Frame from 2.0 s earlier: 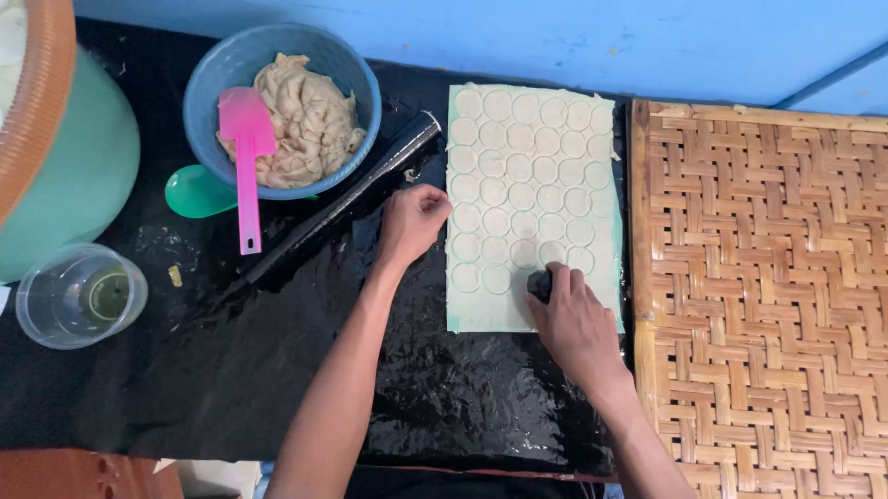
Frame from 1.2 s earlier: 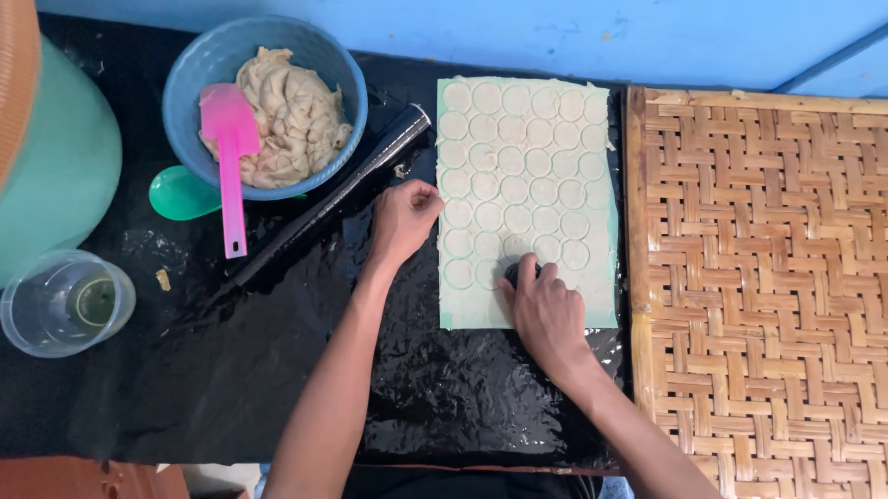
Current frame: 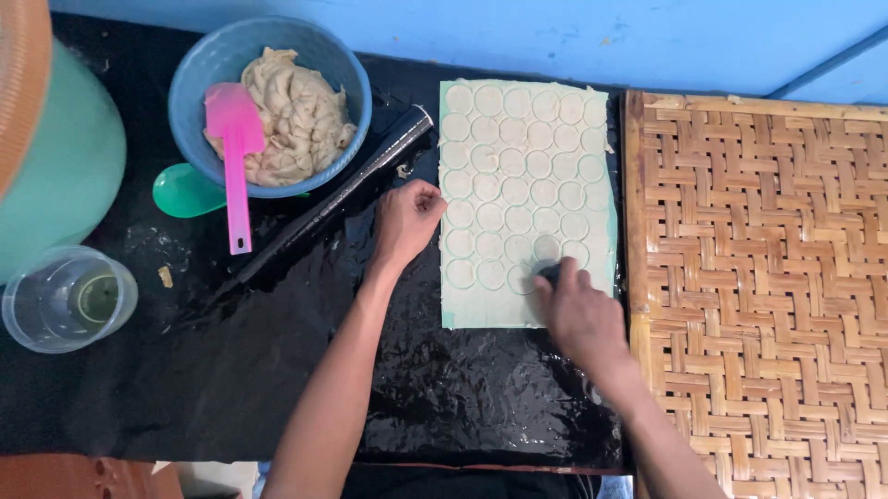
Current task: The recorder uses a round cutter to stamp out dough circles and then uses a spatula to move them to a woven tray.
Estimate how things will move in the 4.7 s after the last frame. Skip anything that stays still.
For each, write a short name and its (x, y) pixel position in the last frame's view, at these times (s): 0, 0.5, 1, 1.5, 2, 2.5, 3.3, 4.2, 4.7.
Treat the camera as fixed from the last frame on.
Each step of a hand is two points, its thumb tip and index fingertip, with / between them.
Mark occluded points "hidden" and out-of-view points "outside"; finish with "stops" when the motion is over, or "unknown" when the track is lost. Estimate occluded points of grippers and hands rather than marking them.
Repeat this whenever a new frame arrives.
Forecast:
black round cutter: (551, 274) (576, 282) (575, 279) (598, 309) (540, 301) (460, 284) (499, 290) (544, 283) (523, 291)
left hand: (444, 200)/(438, 197) (439, 196)/(433, 198) (438, 198)/(433, 197) (440, 198)/(433, 198) (423, 189)/(436, 186) stops
right hand: (542, 277)/(572, 267) (564, 291)/(590, 268) (560, 283)/(594, 280) (582, 310)/(609, 306) (524, 306)/(554, 292) (444, 294)/(480, 276) (486, 301)/(514, 275) (526, 288)/(561, 271) (511, 300)/(538, 278)

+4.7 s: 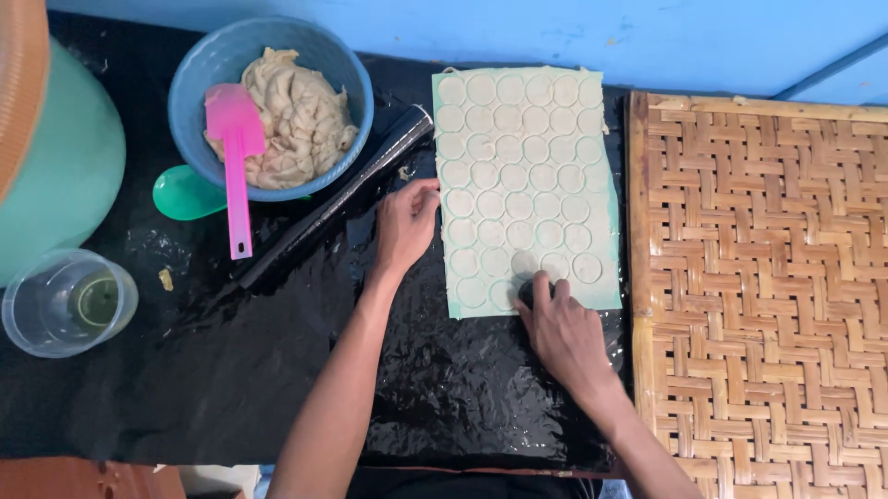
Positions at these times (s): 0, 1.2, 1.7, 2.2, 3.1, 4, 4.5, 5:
black round cutter: (529, 292) (565, 297) (623, 294) (593, 299) (643, 220) (624, 137) (629, 179) (622, 176)
green sheet with rolled dough: (526, 191) (526, 191) (526, 191) (526, 191) (533, 202) (532, 196) (498, 233) (504, 221)
left hand: (434, 191)/(439, 183) (437, 195)/(440, 186) (439, 194)/(441, 185) (434, 194)/(438, 186) (436, 205)/(451, 206) (406, 211)/(426, 207) (402, 209)/(434, 210) (394, 212)/(428, 221)
right hand: (517, 302)/(543, 280) (549, 304)/(584, 288) (610, 304)/(639, 276) (578, 305)/(611, 290) (625, 214)/(652, 214) (610, 129)/(640, 142) (605, 178)/(646, 171) (299, 185)/(324, 159)

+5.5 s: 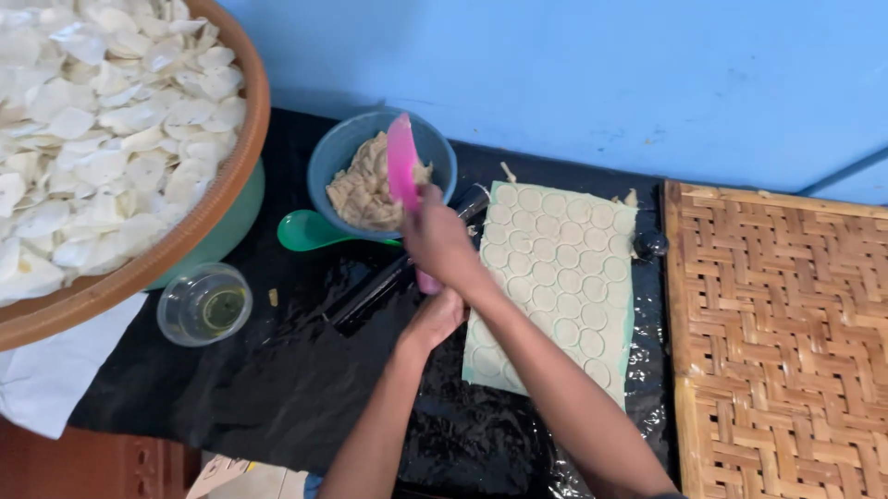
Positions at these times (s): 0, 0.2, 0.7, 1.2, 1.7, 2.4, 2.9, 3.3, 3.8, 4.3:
green sheet with rolled dough: (554, 288) (562, 299) (571, 303) stops
pink spatula: (407, 186) (520, 254) (579, 313) (579, 312) (570, 331) (564, 337) (559, 333) (559, 329) (570, 327) (736, 248)
dough circle: (529, 259) (529, 259) (529, 259) (529, 259) (529, 259) (529, 259) (525, 292) (524, 295) (534, 289) (707, 206)
left hand: (459, 267)/(482, 263) (465, 248)/(499, 266) (467, 249)/(506, 254) stops
right hand: (407, 214)/(418, 190) (542, 284)/(524, 269) (593, 343)/(585, 337) (586, 345)/(597, 351) (579, 363)/(584, 358) (576, 364)/(580, 373) (576, 358)/(573, 362) (569, 353)/(576, 368) (587, 355)/(574, 368) (737, 267)/(731, 277)

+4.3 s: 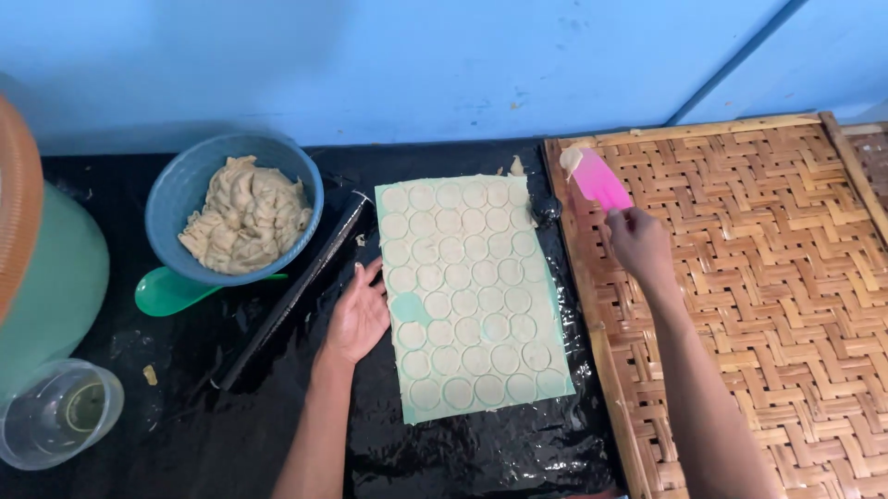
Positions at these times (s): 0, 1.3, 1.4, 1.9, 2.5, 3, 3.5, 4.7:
pink spatula: (609, 191) (464, 327) (465, 327) (463, 332) (476, 331) (617, 195) (620, 185) (459, 295)
dough circle: (412, 334) (412, 334) (412, 334) (412, 334) (418, 330) (583, 159) stops
left hand: (355, 265)/(392, 256) (351, 267)/(393, 255) (350, 265)/(391, 254) (351, 265)/(392, 255) (381, 289)/(393, 254) (379, 287)/(394, 258) (377, 286)/(392, 259) (351, 268)/(389, 257)
right hand: (613, 209)/(612, 219) (486, 355)/(492, 343) (487, 354)/(493, 343) (487, 352)/(492, 341) (502, 351)/(500, 350) (622, 217)/(628, 219) (625, 210)/(635, 201) (476, 322)/(480, 306)

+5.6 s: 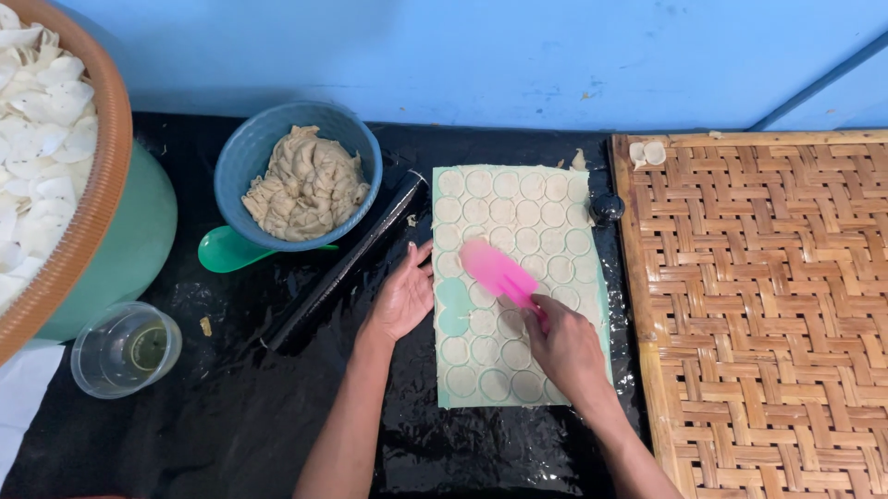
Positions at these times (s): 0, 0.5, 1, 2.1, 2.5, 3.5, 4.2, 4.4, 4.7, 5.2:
pink spatula: (513, 281) (503, 292) (669, 223) (617, 231) (516, 264) (505, 260) (544, 253) (667, 215) (688, 201) (707, 197)
dough circle: (450, 265) (445, 269) (634, 175) (638, 164) stops
dough circle: (447, 236) (447, 236) (447, 236) (447, 236) (447, 236) (447, 236) (490, 211) (630, 169) (655, 161) (656, 165)
right hand: (525, 311)/(535, 298) (518, 320)/(512, 317) (671, 256)/(662, 259) (622, 273)/(629, 261) (528, 296)/(535, 281) (519, 289)/(526, 278) (563, 290)/(552, 280) (661, 249)/(652, 254) (688, 229)/(688, 230) (703, 228)/(716, 224)

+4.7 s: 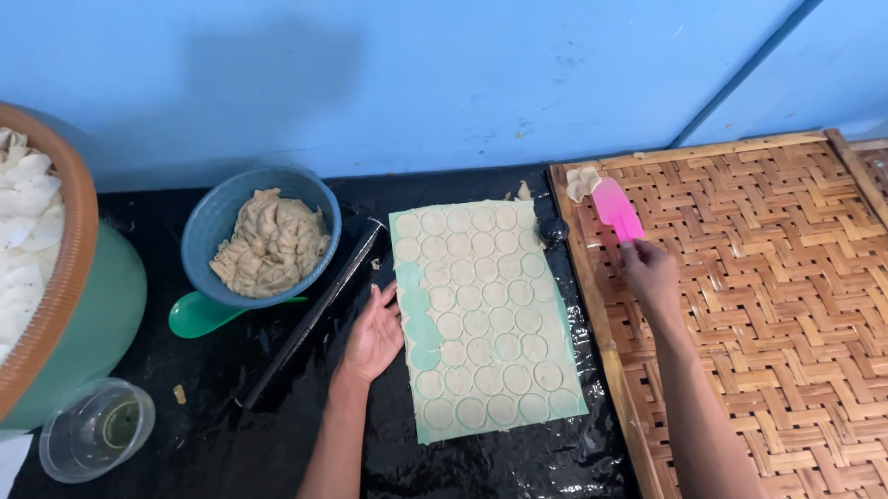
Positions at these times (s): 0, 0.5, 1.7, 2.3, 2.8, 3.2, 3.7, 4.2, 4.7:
pink spatula: (622, 218) (633, 212) (490, 376) (482, 383) (588, 271) (626, 230) (629, 233) (474, 385) (459, 373)
dough circle: (430, 384) (430, 384) (430, 384) (422, 388) (544, 236) (588, 193) (574, 205) stops
right hand: (626, 242)/(628, 243) (635, 240)/(646, 235) (514, 401)/(515, 386) (510, 404)/(511, 391) (607, 306)/(597, 310) (633, 255)/(630, 257) (636, 259)/(644, 250) (506, 400)/(506, 389) (494, 386)/(473, 364)

